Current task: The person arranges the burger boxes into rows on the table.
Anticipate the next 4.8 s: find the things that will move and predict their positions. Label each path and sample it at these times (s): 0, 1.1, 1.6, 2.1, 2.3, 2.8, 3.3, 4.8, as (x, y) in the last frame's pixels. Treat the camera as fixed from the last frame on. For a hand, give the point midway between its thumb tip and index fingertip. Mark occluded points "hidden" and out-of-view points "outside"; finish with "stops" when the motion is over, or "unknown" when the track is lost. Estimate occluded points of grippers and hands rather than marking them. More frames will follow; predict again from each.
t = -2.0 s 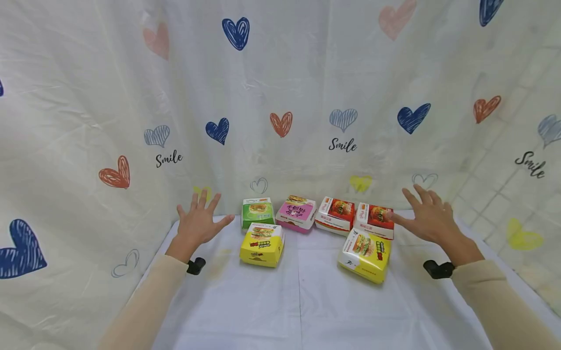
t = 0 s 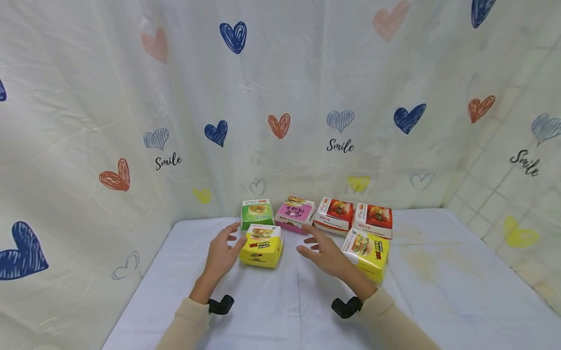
yellow burger box: (261, 245) (262, 244) (262, 245) (264, 251) (265, 254) stops
left hand: (250, 230) (251, 235) (255, 238) (258, 242) (259, 244) stops
right hand: (305, 237) (285, 235) (283, 236) (285, 242) (286, 246) stops

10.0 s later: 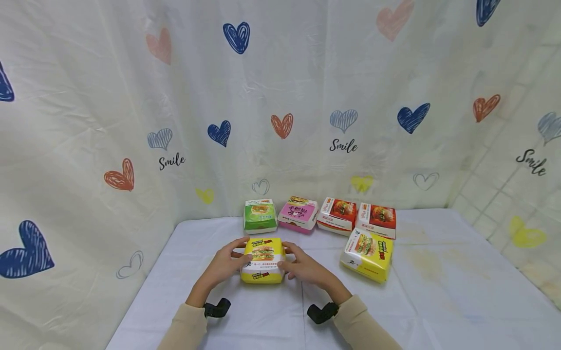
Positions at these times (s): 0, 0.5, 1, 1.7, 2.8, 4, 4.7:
left hand: (258, 247) (258, 247) (251, 239) (245, 215) (248, 214) (252, 216) (257, 220)
right hand: (287, 253) (287, 254) (296, 244) (289, 221) (278, 217) (274, 218) (279, 223)

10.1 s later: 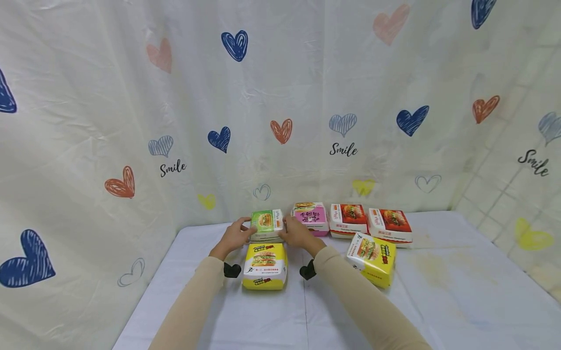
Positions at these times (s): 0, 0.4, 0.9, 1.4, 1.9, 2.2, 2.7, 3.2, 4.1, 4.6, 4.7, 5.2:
left hand: (261, 224) (262, 226) (262, 225) (260, 225) (256, 224) (255, 224) (258, 225) (261, 226) (262, 224) (254, 218) (252, 215) (284, 226)
right hand: (288, 228) (287, 224) (288, 224) (286, 225) (287, 225) (288, 226) (287, 228) (288, 229) (287, 229) (293, 224) (297, 223) (358, 226)

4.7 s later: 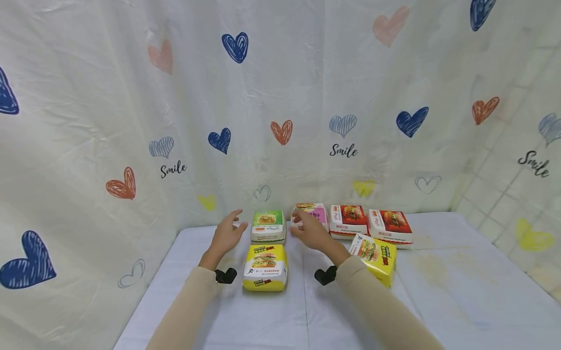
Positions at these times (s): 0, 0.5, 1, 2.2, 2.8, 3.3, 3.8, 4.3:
yellow burger box: (374, 258) (374, 258) (374, 258) (368, 265) (355, 267) (347, 266) (343, 265) (338, 268)
left hand: (253, 216) (284, 227) (334, 251) (357, 266) (343, 266) (330, 261) (331, 257) (333, 256)
right hand: (297, 224) (358, 227) (393, 238) (388, 251) (376, 253) (371, 258) (368, 260) (362, 261)

